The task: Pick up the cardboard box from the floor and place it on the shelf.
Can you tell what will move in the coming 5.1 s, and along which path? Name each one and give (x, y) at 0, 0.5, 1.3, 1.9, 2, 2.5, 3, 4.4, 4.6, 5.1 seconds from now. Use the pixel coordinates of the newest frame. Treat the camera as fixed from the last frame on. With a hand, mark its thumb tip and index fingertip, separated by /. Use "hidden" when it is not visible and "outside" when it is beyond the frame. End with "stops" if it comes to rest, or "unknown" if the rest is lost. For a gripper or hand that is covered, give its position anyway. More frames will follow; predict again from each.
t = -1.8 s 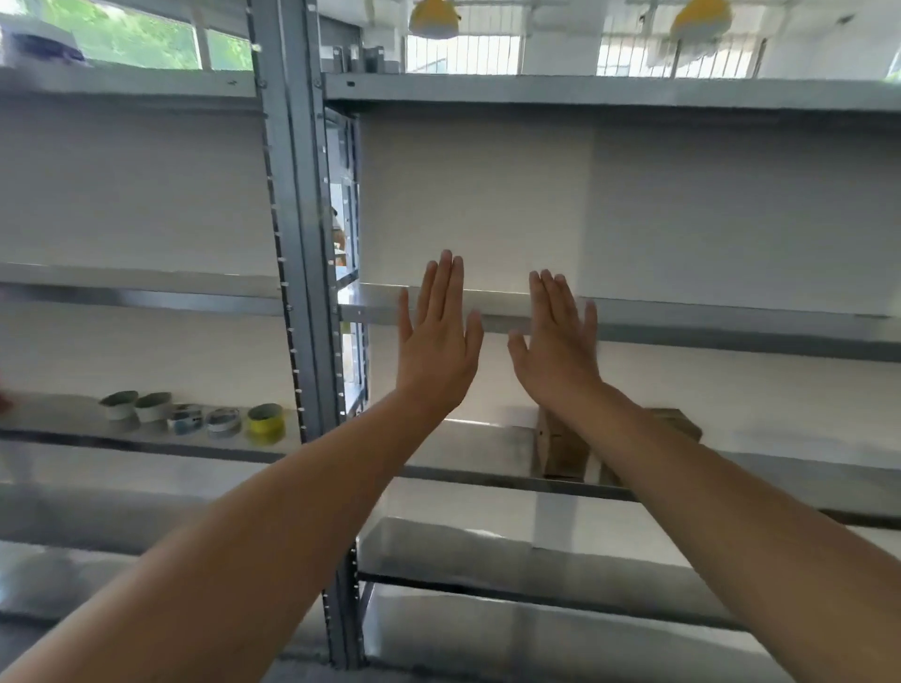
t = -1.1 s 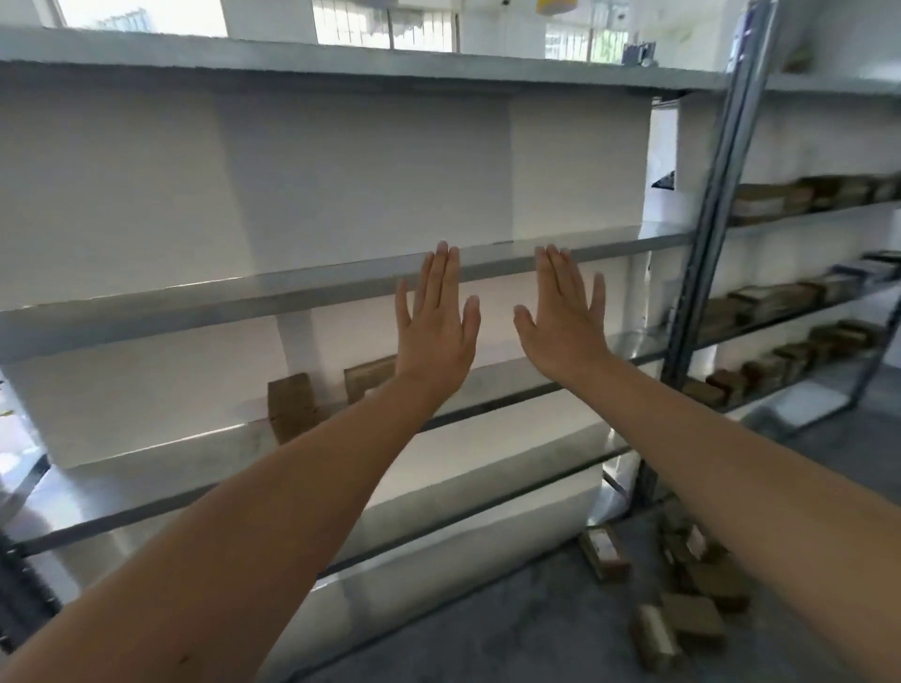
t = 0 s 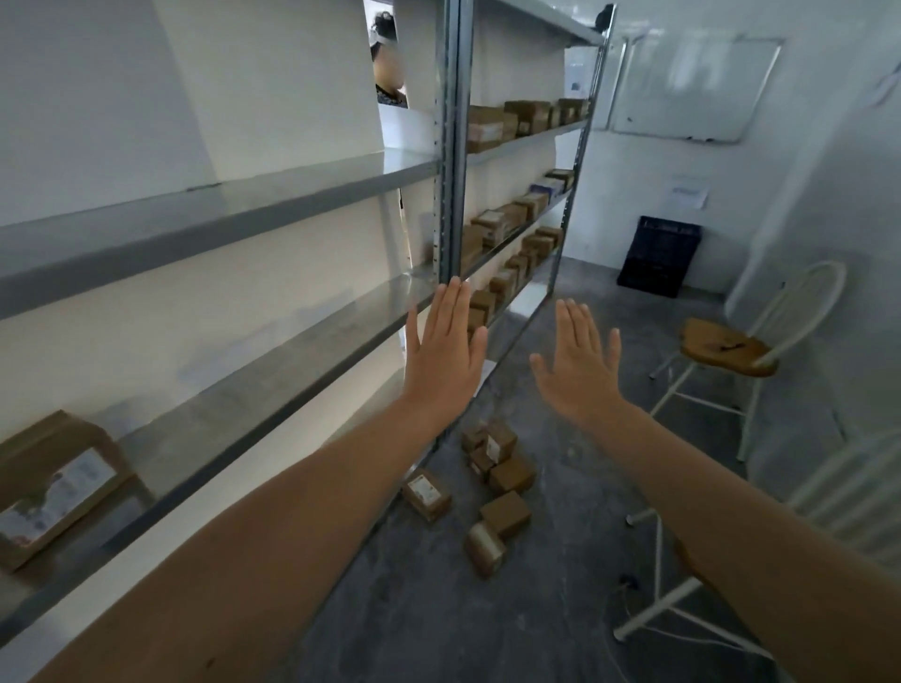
left hand: (478, 324)/(462, 281) (463, 325)/(450, 293) (583, 314)/(566, 290) (541, 298)/(525, 283) (531, 291)/(516, 277) (496, 305)/(483, 296) (481, 308)/(465, 301) (503, 502)/(501, 502) (498, 512)/(485, 518) (492, 502)/(480, 504)
right hand: (537, 350)/(564, 297) (512, 349)/(540, 310) (611, 334)/(627, 306) (571, 311)/(582, 286) (563, 301)/(573, 278) (543, 294)/(550, 274) (516, 296)/(517, 281) (521, 480)/(524, 474) (515, 497)/(516, 495) (519, 484)/(518, 487)

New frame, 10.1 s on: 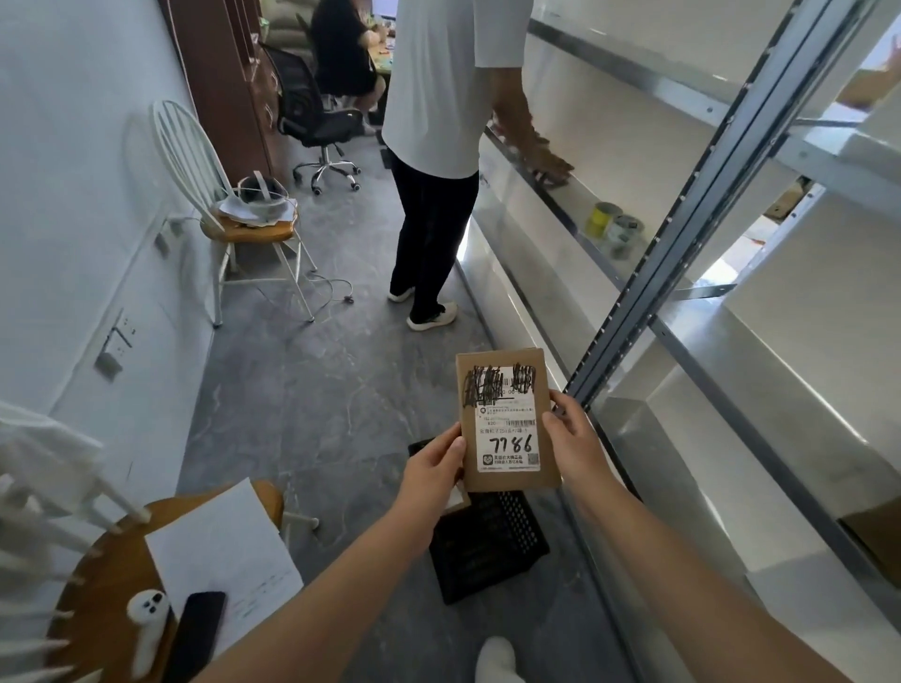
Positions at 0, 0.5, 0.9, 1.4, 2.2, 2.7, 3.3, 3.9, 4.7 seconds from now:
flat cardboard box with scribbled label marked 7786: (505, 420) (526, 355) (538, 373) (515, 463) (468, 538) (454, 533) (482, 460) (482, 460) hidden
left hand: (461, 442)/(467, 425) (476, 391)/(476, 381) (498, 403)/(493, 394) (500, 476)/(499, 462) (466, 537)/(449, 541) (462, 539)/(454, 533) (472, 390)/(461, 372) (593, 174)/(590, 121) (831, 189)/(847, 120)
right hand: (545, 415)/(539, 393) (539, 369)/(536, 351) (548, 382)/(546, 368) (532, 484)/(530, 450) (478, 544)/(475, 523) (458, 541)/(474, 517) (508, 388)/(517, 358) (621, 174)/(661, 114) (869, 205)/outside

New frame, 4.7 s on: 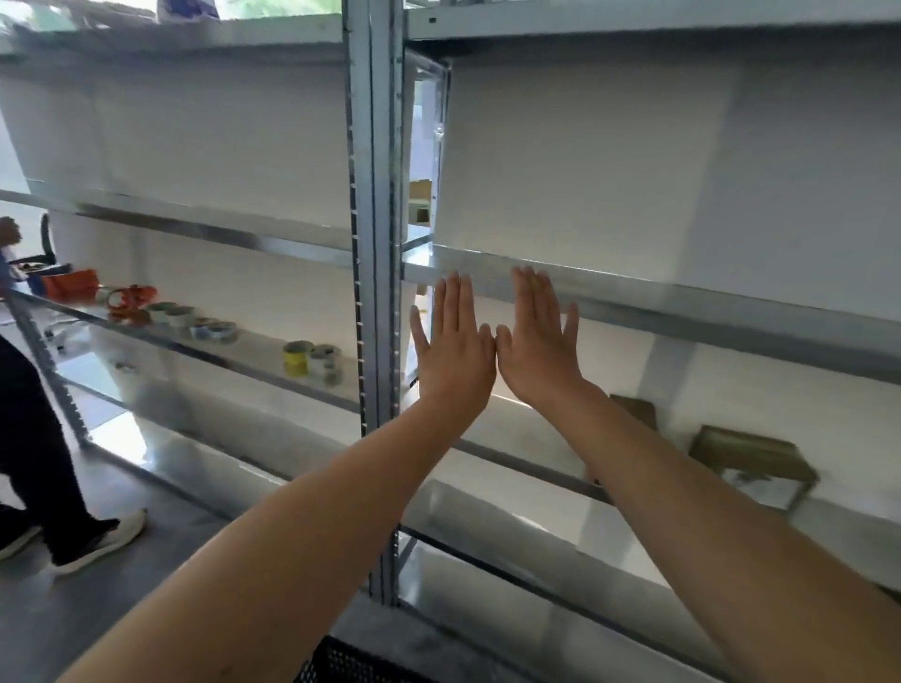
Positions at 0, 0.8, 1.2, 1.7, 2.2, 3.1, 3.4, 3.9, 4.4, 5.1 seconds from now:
left hand: (481, 321)/(458, 276) outside outside unknown
right hand: (505, 321)/(523, 266) outside outside unknown

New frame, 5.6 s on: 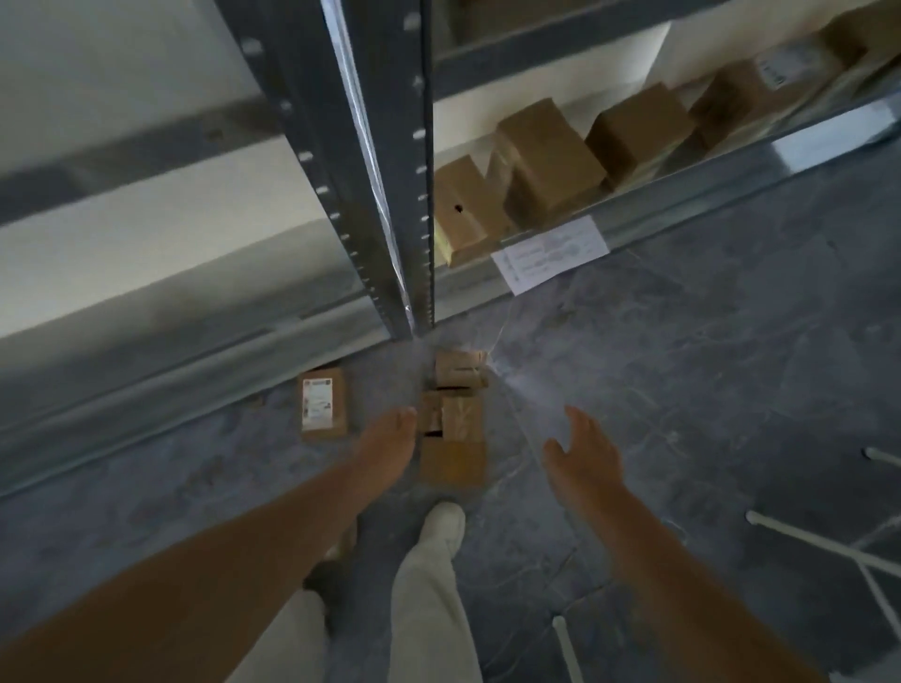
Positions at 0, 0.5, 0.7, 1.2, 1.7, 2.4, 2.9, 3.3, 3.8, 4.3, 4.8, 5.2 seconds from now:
taped cardboard box with white barcode label: (463, 418) (463, 418) (462, 422) (478, 423) (451, 403) outside hidden hidden hidden outside outside outside
left hand: (403, 411)/(415, 440) (425, 412)/(423, 420) (438, 418)/(446, 426) (464, 410)/(480, 411) (419, 422)/(434, 419) outside unknown
right hand: (551, 437)/(570, 403) (490, 424)/(497, 418) (480, 419)/(488, 407) (499, 407)/(514, 407) (454, 413)/(485, 415) outside unknown

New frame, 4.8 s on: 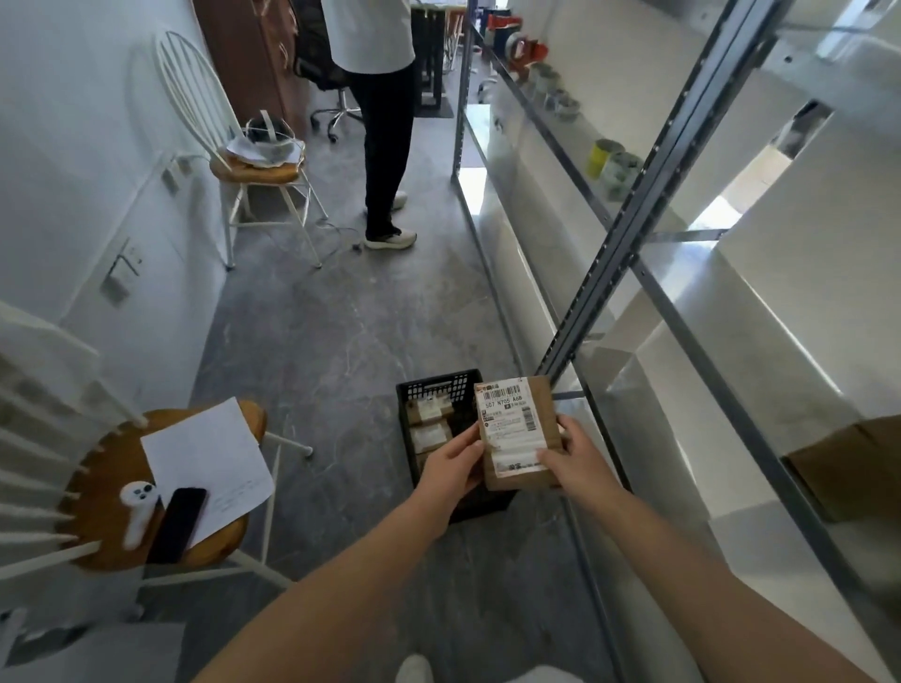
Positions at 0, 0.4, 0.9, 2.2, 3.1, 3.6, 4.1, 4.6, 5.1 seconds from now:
taped cardboard box with white barcode label: (518, 432) (508, 366) (506, 298) (473, 365) (464, 402) stops
left hand: (483, 450)/(490, 428) (476, 384)/(480, 364) (488, 306)/(483, 296) (460, 369)/(468, 368) (461, 403)/(459, 414) (452, 402)/(451, 405) (453, 412)/(450, 409) (453, 398)/(450, 394) (453, 420)/(456, 413)
right hand: (540, 456)/(546, 415) (524, 384)/(525, 355) (521, 314)/(519, 293) (486, 373)/(491, 362) (475, 403)/(481, 399) (463, 406)/(473, 395) (466, 410)/(475, 398) (472, 403)/(477, 411) (458, 422)/(456, 424)

